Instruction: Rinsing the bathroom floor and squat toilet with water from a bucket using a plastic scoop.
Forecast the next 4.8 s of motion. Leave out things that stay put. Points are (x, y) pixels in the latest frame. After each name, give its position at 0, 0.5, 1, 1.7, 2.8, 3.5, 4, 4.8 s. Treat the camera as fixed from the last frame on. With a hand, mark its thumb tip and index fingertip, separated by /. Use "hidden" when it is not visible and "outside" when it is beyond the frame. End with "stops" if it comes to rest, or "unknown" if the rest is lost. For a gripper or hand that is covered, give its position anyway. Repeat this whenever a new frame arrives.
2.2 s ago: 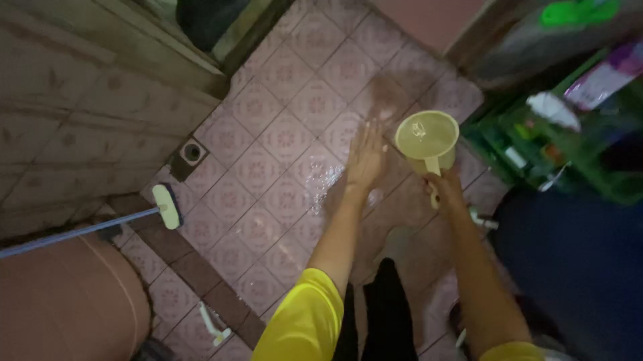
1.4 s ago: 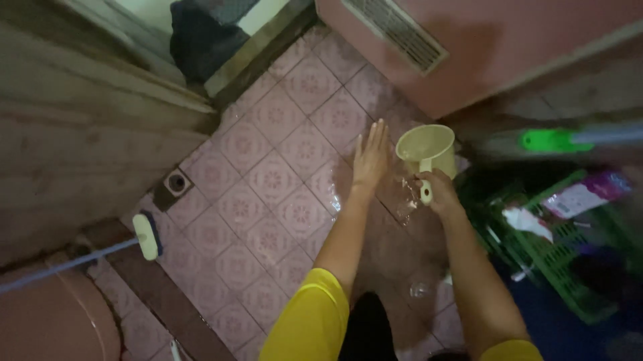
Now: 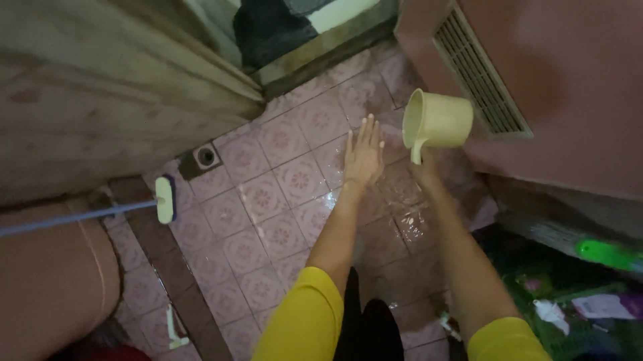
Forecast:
pale yellow plastic water scoop: (436, 120) (429, 93) (393, 96) (213, 193) outside outside outside outside
left hand: (381, 144)/(375, 121) (376, 148)/(364, 128) (353, 170)/(336, 153) (227, 290)/(200, 280) outside outside outside outside
right hand: (408, 163)/(413, 150) (419, 147)/(420, 138) (406, 160)/(407, 149) (269, 230)/(263, 223) outside outside outside (151, 359)/(150, 351)

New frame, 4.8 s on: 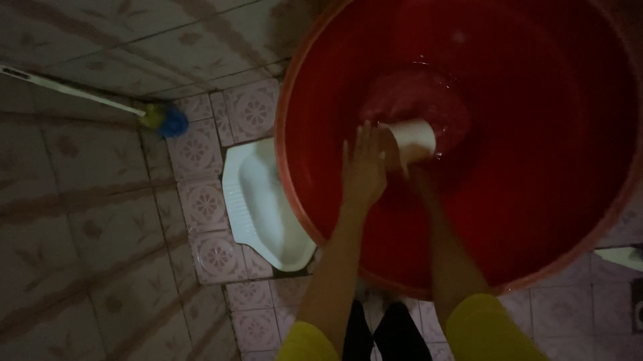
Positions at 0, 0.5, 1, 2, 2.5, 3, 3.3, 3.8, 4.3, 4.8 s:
pale yellow plastic water scoop: (407, 141) (387, 126) (448, 113) outside outside outside outside outside outside outside
left hand: (379, 153)/(376, 127) (380, 154)/(372, 126) (424, 162)/(415, 127) outside outside outside outside outside outside outside
right hand: (412, 169)/(415, 161) (398, 162)/(399, 155) (442, 181)/(444, 166) outside outside outside outside outside outside outside

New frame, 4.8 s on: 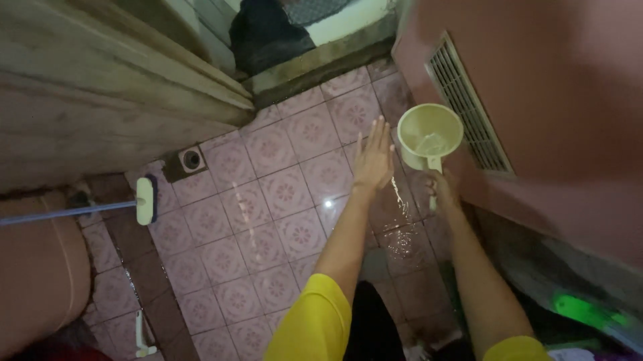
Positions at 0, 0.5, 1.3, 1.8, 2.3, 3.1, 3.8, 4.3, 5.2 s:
pale yellow plastic water scoop: (430, 136) (431, 128) (427, 122) (442, 132) (436, 148) (456, 166) (397, 171) (350, 157) (229, 240)
left hand: (391, 146)/(386, 123) (392, 134)/(384, 113) (388, 138)/(380, 118) (395, 154)/(385, 135) (393, 182)/(383, 162) (395, 201)/(380, 182) (364, 218)/(349, 204) (325, 240)/(308, 227) (251, 347)/(220, 345)
right hand: (428, 170)/(431, 167) (425, 152)/(425, 151) (420, 153)/(423, 154) (437, 169)/(440, 167) (436, 185)/(434, 179) (460, 204)/(462, 196) (407, 212)/(404, 194) (376, 203)/(370, 193) (297, 264)/(283, 257)

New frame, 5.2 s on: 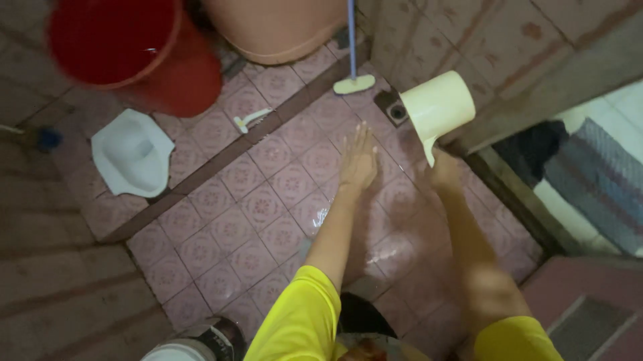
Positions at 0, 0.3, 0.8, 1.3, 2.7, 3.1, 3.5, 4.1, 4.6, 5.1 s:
pale yellow plastic water scoop: (437, 107) (364, 79) (210, 52) (135, 25) (186, 70) (186, 68) (178, 85) (151, 72) (118, 45) (140, 70)
left hand: (375, 149)/(369, 127) (311, 141)/(299, 120) (171, 126)/(155, 106) (92, 105)/(71, 89) (103, 73)/(94, 64) (110, 76)/(103, 68) (112, 74)/(107, 67) (106, 74)/(98, 67) (86, 62)/(77, 54) (117, 102)/(100, 86)
right hand: (429, 165)/(429, 153) (367, 141)/(368, 126) (237, 106)/(234, 98) (171, 80)/(173, 73) (194, 87)/(196, 77) (189, 89)/(195, 80) (181, 96)/(189, 93) (165, 91)/(169, 88) (137, 71)/(141, 67) (164, 99)/(165, 96)

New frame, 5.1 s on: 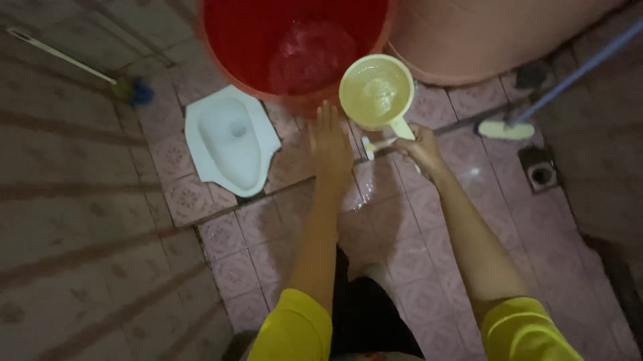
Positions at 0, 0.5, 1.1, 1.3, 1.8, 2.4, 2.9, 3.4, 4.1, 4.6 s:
pale yellow plastic water scoop: (377, 93) (415, 195) (475, 224) (480, 232) (503, 266) (548, 245) (521, 187) (524, 128) (547, 87) (453, 12)
left hand: (342, 132)/(331, 107) (390, 191)/(387, 168) (438, 213)/(442, 190) (446, 222)/(453, 201) (484, 247)/(494, 227) (509, 233)/(514, 210) (472, 182)/(476, 158) (445, 128)/(450, 106) (454, 103)/(460, 78) (381, 75)/(380, 44)
right hand: (395, 142)/(395, 137) (421, 225)/(419, 222) (466, 243)/(463, 241) (472, 255)/(466, 250) (487, 285)/(491, 278) (523, 266)/(521, 258) (497, 217)/(503, 207) (486, 157)/(491, 153) (500, 142)/(509, 126) (434, 96)/(437, 74)

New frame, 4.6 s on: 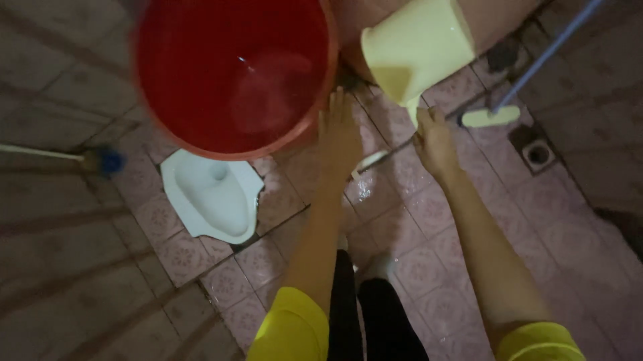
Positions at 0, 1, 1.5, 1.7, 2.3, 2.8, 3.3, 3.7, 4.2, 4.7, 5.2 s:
pale yellow plastic water scoop: (417, 48) (286, 86) (292, 110) (281, 116) (232, 68) (230, 17) (327, 32) (476, 105) (605, 235) outside outside
left hand: (355, 124)/(346, 94) (218, 105)/(207, 90) (215, 107)/(207, 92) (217, 109)/(208, 95) (211, 105)/(203, 89) (216, 73)/(204, 53) (293, 83)/(285, 56) (414, 134)/(416, 105) (530, 229)/(536, 206) (606, 288)/(612, 268) outside
right hand: (418, 135)/(415, 114) (293, 114)/(293, 101) (291, 131)/(296, 124) (281, 130)/(284, 126) (242, 103)/(247, 97) (245, 78)/(249, 70) (332, 111)/(335, 97) (449, 175)/(458, 160) (560, 282)/(568, 274) outside outside

